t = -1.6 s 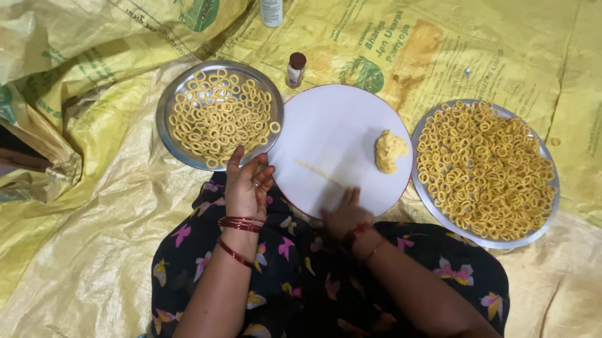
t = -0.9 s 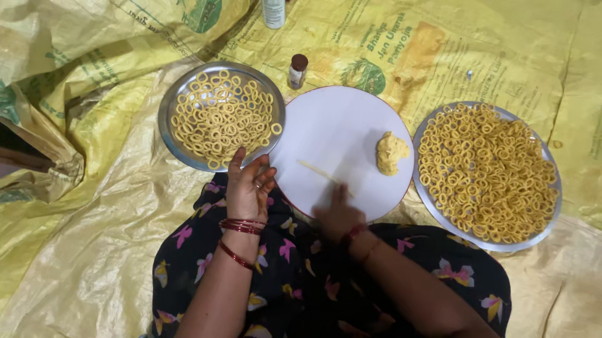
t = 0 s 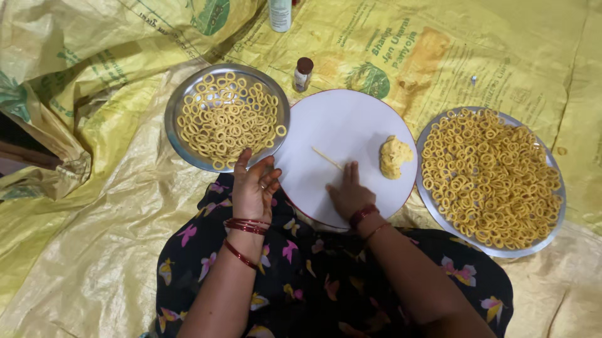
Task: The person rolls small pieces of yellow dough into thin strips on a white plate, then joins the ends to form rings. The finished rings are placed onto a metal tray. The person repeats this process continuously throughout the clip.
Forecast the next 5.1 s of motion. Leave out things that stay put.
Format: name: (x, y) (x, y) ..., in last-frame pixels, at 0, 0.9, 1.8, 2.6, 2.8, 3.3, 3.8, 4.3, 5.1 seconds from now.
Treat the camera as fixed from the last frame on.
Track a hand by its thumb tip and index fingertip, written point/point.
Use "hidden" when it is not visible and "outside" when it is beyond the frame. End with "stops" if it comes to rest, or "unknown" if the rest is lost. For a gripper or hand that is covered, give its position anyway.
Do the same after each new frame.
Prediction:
thin yellow dough strip: (337, 166) (322, 183) (314, 174) (332, 163) (332, 162) (331, 160) (337, 164) (343, 168) (332, 168)
left hand: (259, 162)/(249, 151) (262, 161)/(252, 151) (265, 162)/(256, 152) (266, 161)/(259, 150) (268, 161)/(259, 151) (267, 162)/(260, 149) (269, 162)/(261, 149) (269, 162)/(261, 149) (263, 160)/(254, 150)
right hand: (329, 187)/(350, 165) (299, 212)/(316, 183) (304, 198)/(315, 171) (313, 170)/(329, 141) (307, 175)/(322, 144) (315, 161)/(332, 133) (291, 189)/(299, 156) (330, 155)/(348, 125) (324, 183)/(336, 149)

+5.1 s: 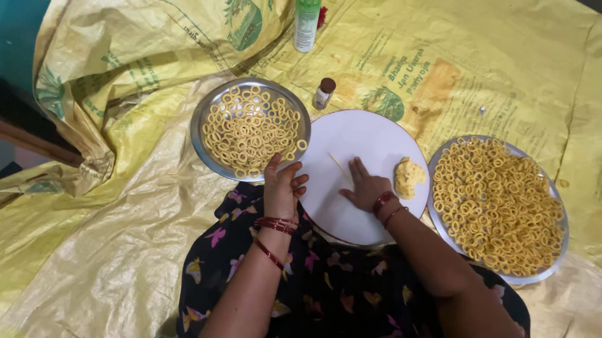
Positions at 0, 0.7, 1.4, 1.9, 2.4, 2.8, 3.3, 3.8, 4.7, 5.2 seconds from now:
thin yellow dough strip: (348, 178) (353, 181) (351, 182) (353, 184) (341, 191) (362, 179) (361, 179) (357, 182) (361, 171) (357, 170)
right hand: (340, 192)/(352, 160) (351, 203)/(359, 169) (346, 218)/(354, 182) (363, 221)/(369, 183) (343, 239)/(345, 201) (372, 222)/(382, 189) (369, 223)/(378, 190) (358, 226)/(365, 195) (357, 196)/(372, 166) (353, 190)/(368, 160)

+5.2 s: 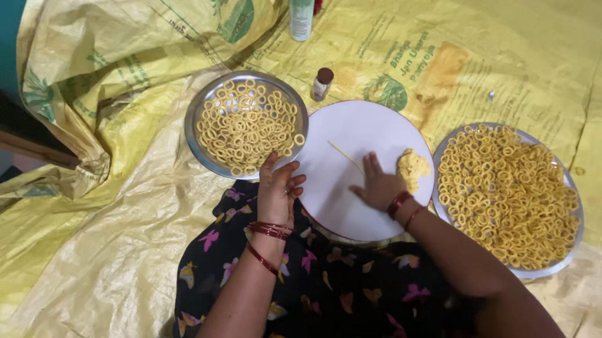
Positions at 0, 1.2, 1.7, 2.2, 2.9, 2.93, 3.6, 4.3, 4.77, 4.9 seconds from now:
thin yellow dough strip: (357, 165) (342, 171) (340, 167) (354, 153) (351, 150) (352, 148) (348, 154) (363, 163) (357, 160) (357, 160)
right hand: (352, 187)/(368, 154) (330, 203)/(340, 166) (323, 194)/(337, 160) (340, 156)/(359, 132) (330, 155)/(351, 130) (330, 153)/(352, 129) (320, 155)/(342, 130) (312, 160)/(331, 136) (310, 178)/(324, 152) (312, 198)/(320, 176)

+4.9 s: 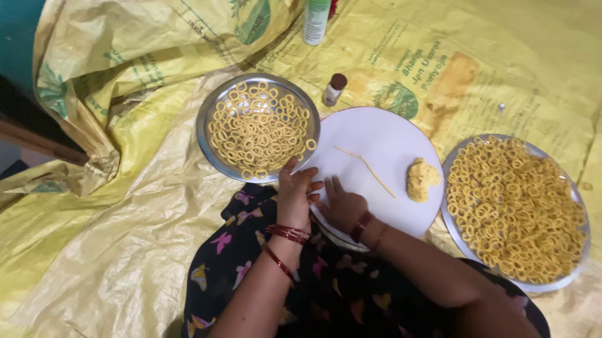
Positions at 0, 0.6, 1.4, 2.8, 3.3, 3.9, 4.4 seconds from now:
thin yellow dough strip: (369, 168) (367, 162) (361, 208) (348, 199) (357, 200) (352, 200) (364, 201)
left hand: (307, 173)/(297, 160) (313, 175)/(311, 166) (358, 207)/(357, 199) (335, 185)/(339, 186) (345, 198)/(348, 200) (316, 176)/(342, 190) (327, 181)/(340, 190)
right hand: (322, 203)/(331, 180) (363, 163)/(364, 159) (362, 200)/(356, 206) (360, 200)/(354, 197) (363, 198)/(359, 182) (373, 220)/(357, 192) (385, 209)/(383, 173)

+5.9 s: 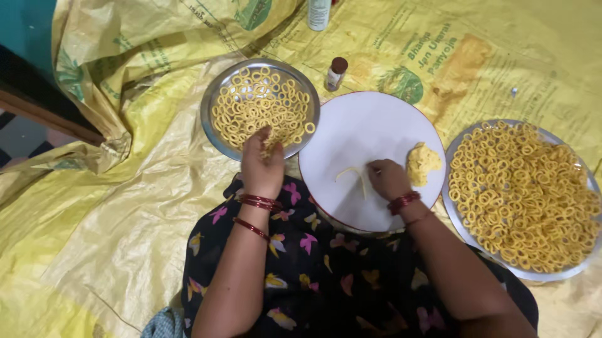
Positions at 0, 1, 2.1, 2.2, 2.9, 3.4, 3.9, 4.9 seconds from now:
thin yellow dough strip: (359, 175) (345, 173) (341, 177) (341, 178) (367, 169) (361, 173) (354, 178) (381, 170)
left hand: (279, 143)/(270, 129) (331, 173)/(342, 194) (335, 176)/(337, 174) (337, 176)/(338, 174) (333, 179)/(342, 179) (336, 182)/(346, 184) (340, 191)/(348, 185) (329, 171)/(343, 180)
right hand: (369, 171)/(369, 166) (359, 171)/(351, 170) (345, 183)/(351, 167) (348, 181)/(351, 167) (372, 159)/(362, 162) (366, 165)/(360, 164) (351, 182)/(344, 182) (378, 154)/(369, 158)

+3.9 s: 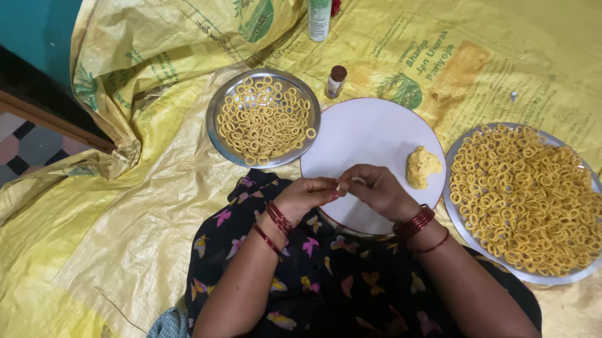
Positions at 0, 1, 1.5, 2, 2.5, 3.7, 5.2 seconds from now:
thin yellow dough strip: (350, 181) (377, 173) (371, 175) (351, 180) (355, 183) (375, 165) (372, 172)
small yellow dough ring: (338, 188) (329, 187) (317, 190) (325, 190) (326, 191) hidden hidden
left hand: (336, 194)/(344, 188) (324, 174)/(340, 183) (320, 176)/(335, 181) (324, 180)/(342, 180) (327, 181)/(342, 182) (332, 189)/(341, 193) (272, 133)/(258, 128)
right hand: (346, 185)/(339, 185) (373, 157)/(365, 161) (367, 161)/(358, 167) (342, 190)/(342, 181) (344, 190)/(341, 184) (363, 168)/(367, 166) (376, 164)/(362, 161)

